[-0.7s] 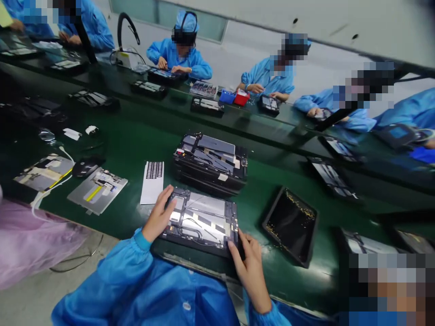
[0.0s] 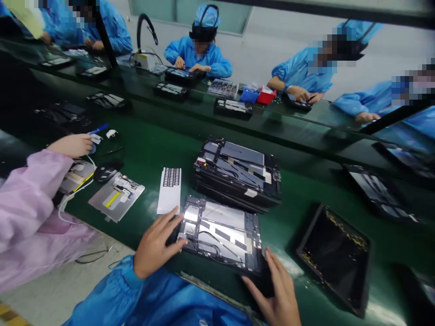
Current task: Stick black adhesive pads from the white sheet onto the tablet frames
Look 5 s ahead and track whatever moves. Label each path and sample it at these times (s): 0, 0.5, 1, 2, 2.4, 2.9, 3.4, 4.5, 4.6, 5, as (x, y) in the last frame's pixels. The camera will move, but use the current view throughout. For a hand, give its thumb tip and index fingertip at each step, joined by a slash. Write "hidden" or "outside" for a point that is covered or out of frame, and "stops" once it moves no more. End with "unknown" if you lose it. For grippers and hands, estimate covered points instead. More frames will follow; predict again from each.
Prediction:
white sheet of black adhesive pads: (169, 190) (165, 207) (164, 207) (167, 202) (167, 202) (167, 202) (167, 202) (167, 202) (167, 202) (162, 212)
left hand: (181, 234)/(182, 213) (167, 217)/(166, 198) (165, 217)/(163, 193) (198, 251)/(200, 245) (201, 252)/(203, 251) (201, 250)/(204, 251) (205, 250)/(207, 251) (190, 240)/(194, 238) (175, 222)/(180, 213) (168, 222)/(157, 194)
right hand: (249, 275)/(267, 254) (193, 237)/(190, 233) (166, 202)/(167, 204) (217, 266)/(213, 264) (212, 256)/(207, 253) (213, 256)/(208, 253) (216, 256)/(211, 251) (211, 267)/(205, 252) (210, 264)/(205, 251) (169, 213)/(168, 213)

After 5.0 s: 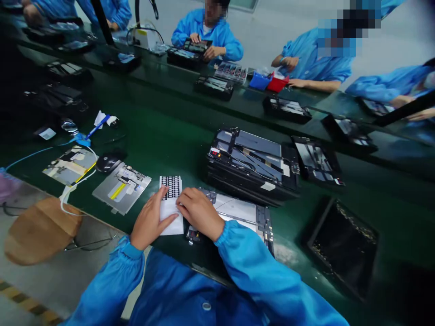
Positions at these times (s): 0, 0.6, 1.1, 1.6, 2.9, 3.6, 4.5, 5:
open black tablet frame: (232, 220) (232, 220) (232, 220) (232, 220) (232, 220) (237, 217) (236, 234) (261, 147)
left hand: (176, 215)/(165, 186) (175, 214)/(157, 181) (218, 245)/(224, 240) (248, 253)/(248, 252) (254, 252)/(253, 254) (221, 243)/(226, 238) (202, 245)/(196, 216) (231, 161)/(220, 127)
right hand: (178, 206)/(177, 206) (173, 199)/(172, 201) (271, 270)/(266, 268) (259, 258)/(254, 255) (264, 262)/(256, 251) (256, 268)/(258, 251) (254, 268)/(264, 253) (286, 180)/(300, 161)

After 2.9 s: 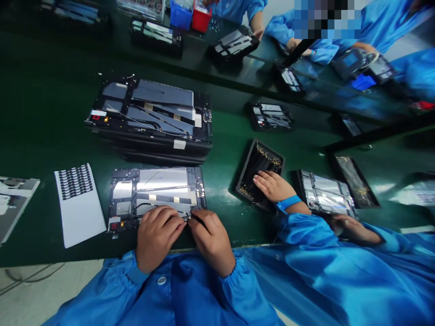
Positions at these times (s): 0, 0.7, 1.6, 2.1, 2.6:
open black tablet frame: (157, 198) (157, 196) (152, 217) (143, 105) (158, 111)
stack of black tablet frames: (151, 119) (151, 119) (151, 119) (151, 119) (163, 148)
left hand: (182, 221)/(183, 223) (149, 229)/(151, 222) (129, 240)/(106, 215) (113, 134)/(84, 85) (126, 164)/(123, 148)
right hand: (193, 226)/(184, 221) (189, 233)/(183, 221) (190, 232)/(192, 218) (182, 142)/(194, 114) (185, 161)/(188, 154)

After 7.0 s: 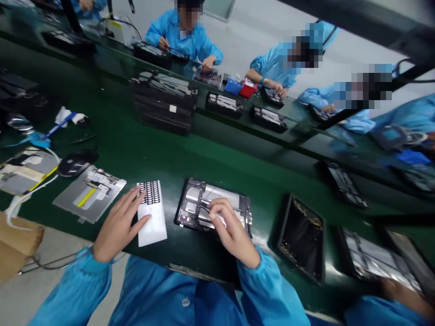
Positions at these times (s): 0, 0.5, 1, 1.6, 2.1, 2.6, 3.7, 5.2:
left hand: (149, 216)/(147, 192) (198, 227)/(199, 224) (198, 227)/(201, 225) (200, 229)/(206, 227) (205, 226)/(205, 227) (204, 226)/(206, 227) (204, 226)/(204, 225) (153, 213)/(148, 186)
right hand: (214, 214)/(211, 218) (207, 233)/(202, 229) (212, 233)/(205, 229) (211, 231)/(204, 227) (217, 232)/(213, 227) (216, 230)/(212, 227) (215, 237)/(210, 226) (188, 208)/(185, 210)

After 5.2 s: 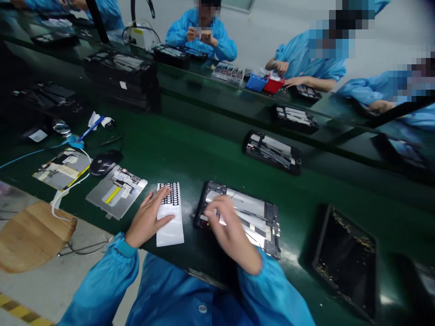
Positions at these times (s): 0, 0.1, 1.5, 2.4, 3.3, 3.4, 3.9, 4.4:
open black tablet frame: (239, 217) (237, 219) (212, 198) (214, 196) (214, 196) (214, 196) (215, 196) (238, 193)
white sheet of black adhesive pads: (169, 214) (169, 214) (155, 205) stops
left hand: (171, 213)/(167, 186) (174, 216)/(175, 193) (223, 228)/(222, 227) (228, 227)/(228, 229) (223, 227)/(223, 227) (223, 227)/(222, 227) (201, 210)/(195, 193) (210, 183)/(206, 169)
right hand: (209, 212)/(206, 215) (273, 228)/(270, 228) (234, 232)/(230, 230) (242, 237)/(238, 232) (234, 242)/(232, 227) (234, 242)/(231, 228) (234, 231)/(232, 227) (262, 221)/(272, 204)

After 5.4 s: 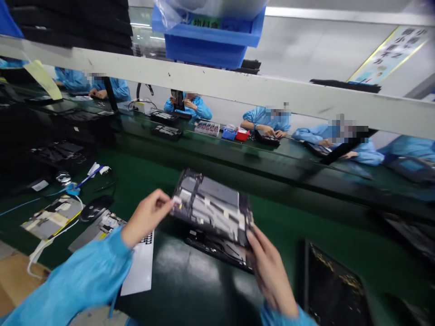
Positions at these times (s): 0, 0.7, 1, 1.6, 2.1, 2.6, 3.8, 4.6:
open black tablet frame: (212, 206) (226, 279) (225, 283) (226, 272) (225, 274) (226, 270) (221, 263) (221, 263)
white sheet of black adhesive pads: (139, 263) (139, 263) (144, 257) (156, 262) (154, 251) stops
left hand: (174, 203)/(169, 206) (183, 279)/(184, 277) (148, 265)/(154, 245) (161, 268)/(160, 241) (178, 285)/(180, 260) (208, 297)/(206, 271) (201, 293)/(202, 292) (206, 295)/(208, 294)
right hand: (248, 235)/(246, 222) (264, 311)/(263, 300) (243, 304)/(247, 288) (165, 250)/(164, 255) (272, 304)/(270, 306) (272, 296)/(270, 296) (214, 299)/(210, 295) (221, 303)/(218, 296)

